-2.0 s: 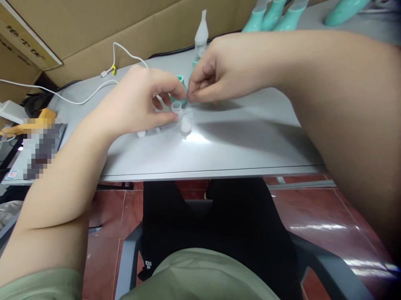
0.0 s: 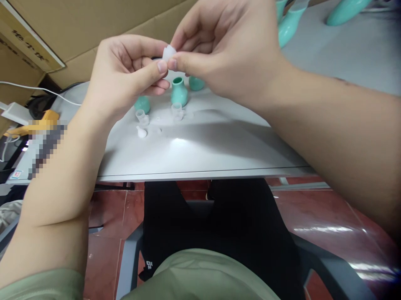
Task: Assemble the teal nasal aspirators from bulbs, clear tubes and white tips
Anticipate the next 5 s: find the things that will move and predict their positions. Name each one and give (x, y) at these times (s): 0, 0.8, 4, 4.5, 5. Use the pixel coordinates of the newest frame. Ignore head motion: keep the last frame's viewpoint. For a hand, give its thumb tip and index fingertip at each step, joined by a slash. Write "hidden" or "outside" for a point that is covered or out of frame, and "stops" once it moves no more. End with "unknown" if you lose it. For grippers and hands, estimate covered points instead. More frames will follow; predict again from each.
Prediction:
white cone tip: (169, 56) (168, 52) (177, 129) stops
teal bulb: (197, 83) (197, 83) hidden (160, 68) (166, 77)
clear plastic tube: hidden hidden hidden (189, 50) (191, 70)
white cone tip: hidden hidden hidden (214, 35) (215, 57)
left hand: (224, 132)/(219, 64) (281, 105)/(245, 36) (160, 54)/(164, 37) (211, 96)/(200, 64) (184, 86)/(174, 88)
right hand: (166, 68)/(170, 55) (176, 59)/(163, 53) unknown

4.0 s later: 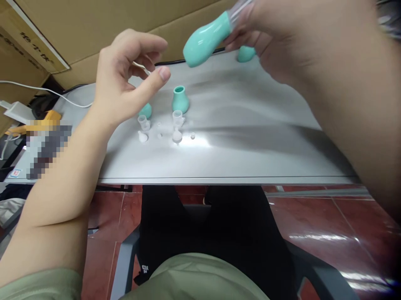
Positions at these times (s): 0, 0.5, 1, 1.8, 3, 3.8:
teal bulb: hidden (166, 82) (171, 90) (173, 99) (223, 90) (225, 98)
clear plastic tube: hidden (193, 69) (193, 85) (198, 95) (248, 29) (243, 73)
white cone tip: hidden (216, 57) (216, 75) hidden (293, 6) hidden
left hand: (165, 69)/(169, 53) (212, 109)/(202, 78) (187, 99)/(177, 99) (195, 113)/(183, 106) (223, 95)/(227, 83) (355, 99)/outside

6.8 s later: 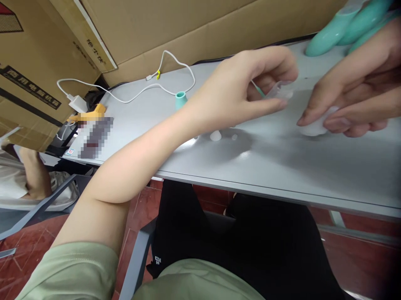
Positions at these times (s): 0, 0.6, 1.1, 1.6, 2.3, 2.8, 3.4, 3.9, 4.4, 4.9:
clear plastic tube: (282, 91) (291, 95) (299, 98) (308, 75) (318, 77) (311, 80) (307, 77) (322, 84) (323, 92) (299, 101)
white cone tip: hidden (300, 136) (291, 143) stops
small clear valve: hidden hidden hidden hidden (383, 63) (375, 68) (397, 70) outside outside (363, 92)

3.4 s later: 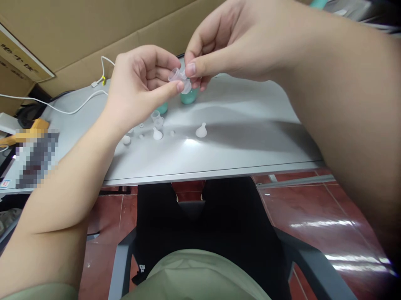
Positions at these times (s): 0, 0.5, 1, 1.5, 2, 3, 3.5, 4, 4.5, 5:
clear plastic tube: (180, 80) (184, 85) (186, 91) (186, 98) (188, 94) (190, 111) stops
white cone tip: (201, 131) (201, 131) (201, 131) (201, 131) (201, 131) (201, 131) (201, 131) (206, 126) (177, 60) (174, 55)
small clear valve: (188, 76) (191, 78) (193, 84) (192, 91) (195, 80) (203, 112) stops
left hand: (198, 84)/(180, 75) (185, 91)/(185, 80) (204, 101)/(187, 94) (197, 103)/(189, 93) (195, 105)/(193, 91) (187, 121)/(196, 111) (190, 114)/(205, 105) (210, 128)/(211, 124) (232, 87)/(219, 52) (189, 63)/(165, 72)
right hand: (183, 73)/(185, 76) (202, 80)/(194, 84) (185, 90)/(196, 88) (183, 91)/(192, 94) (190, 82)/(203, 72) (205, 112)/(199, 108) (212, 97)/(204, 101) (212, 80)/(200, 88) (185, 67)/(177, 50) (172, 61)/(173, 49)

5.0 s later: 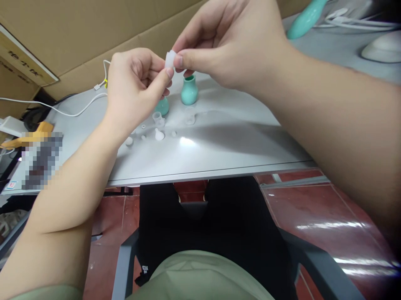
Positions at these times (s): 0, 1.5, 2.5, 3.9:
white cone tip: (170, 61) (180, 112) (190, 132) (190, 132)
left hand: (185, 69)/(164, 77) (171, 103)/(185, 115) (169, 92)/(176, 78) unknown
right hand: (169, 67)/(169, 57) (217, 110)/(199, 103) (213, 108)/(202, 99) (150, 112)/(142, 120)

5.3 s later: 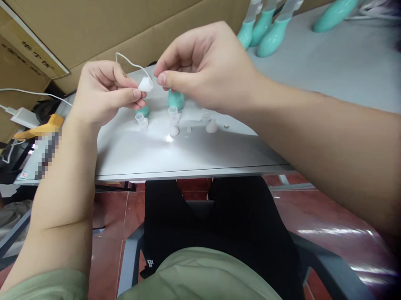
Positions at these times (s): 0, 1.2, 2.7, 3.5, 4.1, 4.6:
white cone tip: (146, 84) (151, 83) (152, 80) (153, 84) (152, 77) (152, 80)
left hand: (148, 96)/(130, 92) (149, 103)/(135, 93) (155, 92)/(144, 85) (151, 93)/(144, 89) (140, 110)/(140, 86) (142, 104)/(139, 88)
right hand: (171, 79)/(157, 80) (171, 76)/(154, 81) (164, 76)/(161, 82) (158, 79)/(154, 77) (157, 73)/(156, 73) (144, 84)/(158, 77)

